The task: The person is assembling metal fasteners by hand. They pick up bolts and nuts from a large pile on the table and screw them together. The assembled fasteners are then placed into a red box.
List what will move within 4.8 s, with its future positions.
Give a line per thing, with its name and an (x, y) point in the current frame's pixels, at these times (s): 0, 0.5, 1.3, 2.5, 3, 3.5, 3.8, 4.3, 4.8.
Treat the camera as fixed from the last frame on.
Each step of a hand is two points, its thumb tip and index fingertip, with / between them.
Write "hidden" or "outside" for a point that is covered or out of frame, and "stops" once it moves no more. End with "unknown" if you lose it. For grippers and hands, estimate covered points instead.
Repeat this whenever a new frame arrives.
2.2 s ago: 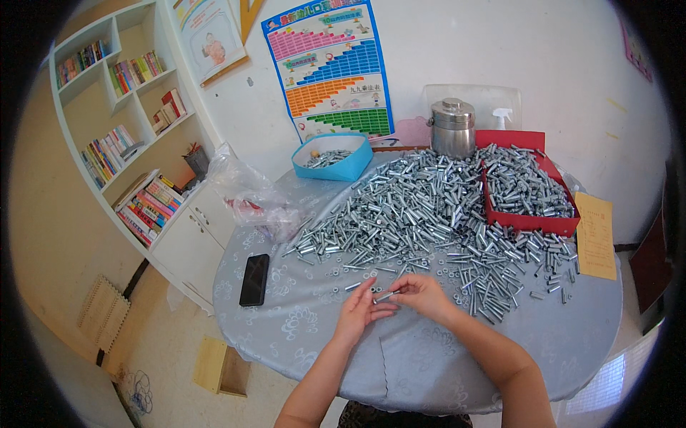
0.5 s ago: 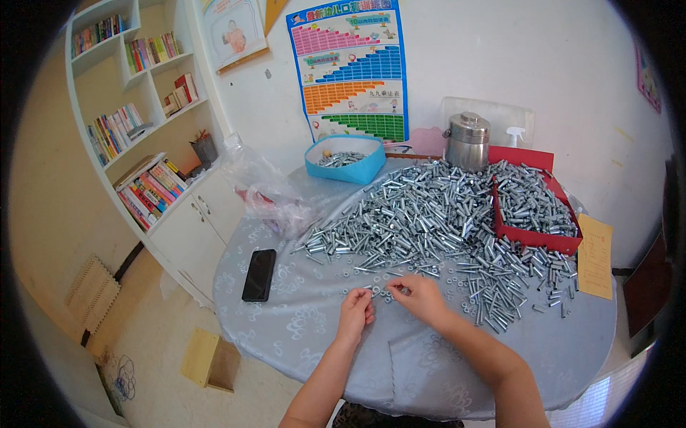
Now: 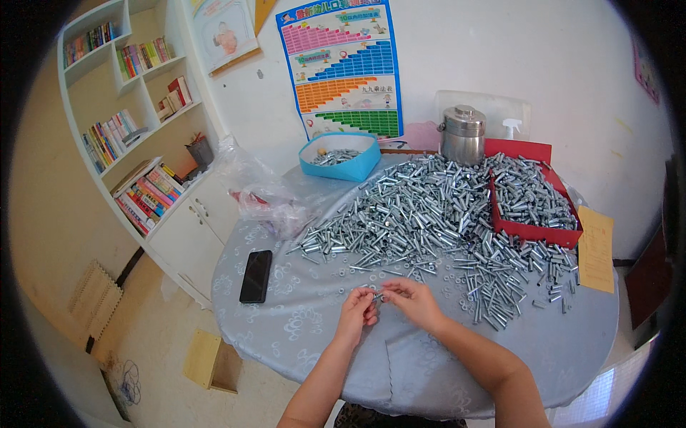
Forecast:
silver sleeve anchor bolt: (374, 296) (379, 297) (374, 288) (376, 290) (376, 291) (385, 292) (381, 290) (385, 289) (509, 200)
small steel hex nut: hidden hidden hidden (391, 295) (393, 277) (395, 289) (389, 286) (394, 286) hidden
left hand: (370, 293)/(373, 294) (376, 294)/(379, 289) (365, 293)/(368, 291) (365, 294)/(370, 293) (366, 295)/(372, 296) (372, 295)/(378, 296) (368, 294)/(372, 294) (372, 294)/(375, 289) (355, 287)/(357, 281)
right hand: (386, 295)/(382, 288) (390, 292)/(387, 287) (405, 290)/(406, 288) (392, 300)/(396, 293) (398, 285)/(393, 275) (401, 282)/(401, 290) (401, 278)/(395, 285) (399, 282)/(394, 283) (507, 199)/(511, 196)

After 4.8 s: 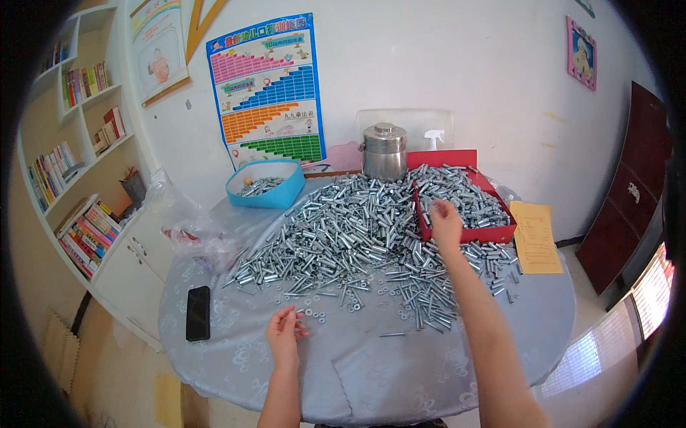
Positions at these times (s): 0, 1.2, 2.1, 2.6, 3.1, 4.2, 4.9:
silver sleeve anchor bolt: hidden (304, 309) (323, 322) (319, 322) (314, 318) stops
left hand: (292, 314)/(293, 307) (303, 314)/(302, 310) (329, 329)/(326, 320) (326, 325)/(321, 315) (318, 322)/(312, 305) (307, 316)/(314, 315) (307, 317)/(313, 314)
right hand: (431, 208)/(435, 204) (362, 306)/(368, 302) (349, 306)/(345, 301) (354, 294)/(350, 288) (357, 304)/(353, 300) (353, 294)/(353, 290) (341, 304)/(339, 303)

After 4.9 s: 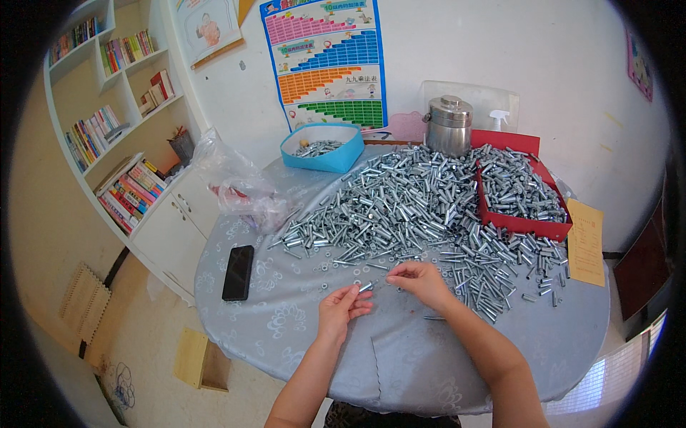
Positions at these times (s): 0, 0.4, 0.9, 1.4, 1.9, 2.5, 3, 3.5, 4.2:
silver sleeve anchor bolt: (364, 288) (372, 293) (370, 291) (373, 289) (375, 296) (369, 288) (373, 289) (450, 219) hidden
small steel hex nut: hidden hidden (400, 285) (383, 283) (384, 291) (378, 284) (382, 286) hidden hidden
left hand: (354, 288)/(360, 286) (361, 293)/(369, 294) (358, 292)/(366, 292) (358, 291)/(365, 293) (363, 293)/(369, 297) (355, 289)/(362, 290) (359, 289)/(365, 287) (349, 287)/(351, 277) (337, 282)/(339, 275)
right hand: (391, 279)/(389, 277) (386, 284)/(380, 283) (404, 292)/(402, 284) (390, 289)/(384, 279) (389, 291)/(392, 288) (392, 286)/(387, 293) (396, 277)/(390, 286) (453, 222)/(454, 216) (521, 200)/(516, 193)

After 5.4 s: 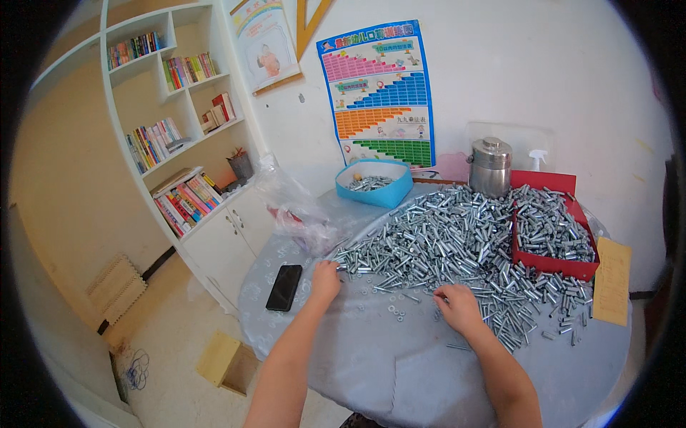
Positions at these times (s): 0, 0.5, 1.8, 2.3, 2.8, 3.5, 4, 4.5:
silver sleeve anchor bolt: hidden (340, 270) (410, 309) (364, 291) (362, 292) (384, 297) (399, 302) (399, 303)
left hand: (336, 274)/(337, 266) (339, 276)/(338, 268) (408, 316)/(407, 309) (364, 291)/(358, 281) (361, 290)/(354, 285) (378, 296)/(373, 297) (389, 301)/(386, 303) (389, 302)/(391, 304)
right hand: (438, 299)/(439, 294) (435, 300)/(437, 294) (423, 302)/(417, 291) (448, 293)/(446, 288) (393, 309)/(396, 301) (404, 308)/(405, 302) (414, 302)/(417, 300) (410, 306)/(412, 301)

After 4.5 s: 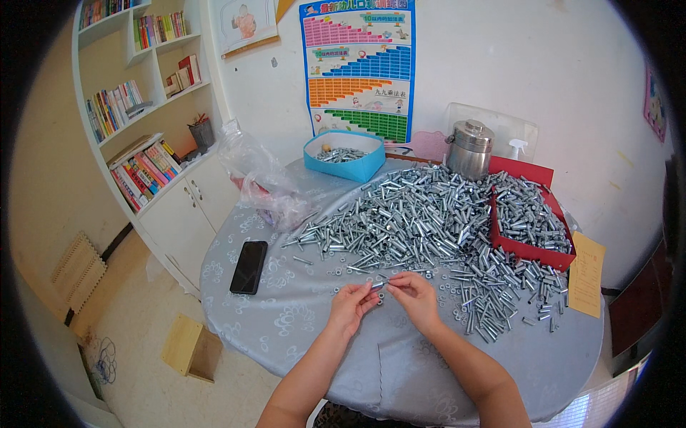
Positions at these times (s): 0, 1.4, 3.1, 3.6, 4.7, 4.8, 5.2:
silver sleeve anchor bolt: (377, 286) (372, 281) (386, 285) (500, 213) hidden hidden hidden
small steel hex nut: hidden (383, 301) (395, 283) hidden hidden hidden hidden
left hand: (366, 284)/(367, 287) (362, 281)/(366, 279) (370, 284)/(372, 283) (360, 278)/(362, 273) (337, 283)/(336, 271) (338, 282)/(337, 271) (344, 270)/(344, 263)
right hand: (390, 289)/(393, 284) (385, 306)/(385, 298) (400, 280)/(393, 283) (504, 218)/(506, 217) (388, 277)/(383, 270) (370, 278)/(366, 270) (370, 274)/(369, 270)

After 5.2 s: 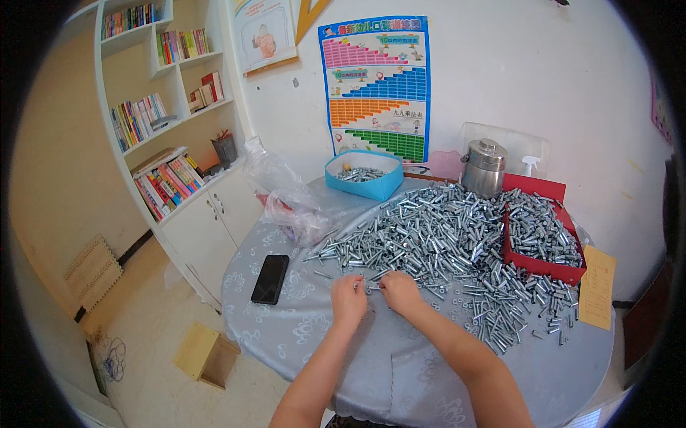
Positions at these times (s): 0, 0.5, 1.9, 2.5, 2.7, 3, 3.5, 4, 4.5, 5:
silver sleeve anchor bolt: hidden hidden (404, 312) (382, 297) (383, 297) (382, 296) (390, 299) (396, 300) (389, 293) (396, 300)
left hand: (360, 284)/(361, 278) (355, 269)/(354, 263) (410, 319)/(409, 301) (379, 296)/(376, 290) (379, 296)/(375, 291) (376, 294)/(372, 292) (380, 297)/(377, 298) (384, 300)/(383, 301) (379, 298)/(379, 299) (385, 302)/(385, 301)
right hand: (385, 289)/(384, 285) (426, 298)/(425, 291) (419, 315)/(417, 302) (410, 289)/(412, 285) (409, 290)/(411, 286) (410, 288)/(412, 285) (408, 299)/(409, 294) (409, 301)/(407, 295) (417, 307)/(418, 300) (416, 296)/(414, 294)

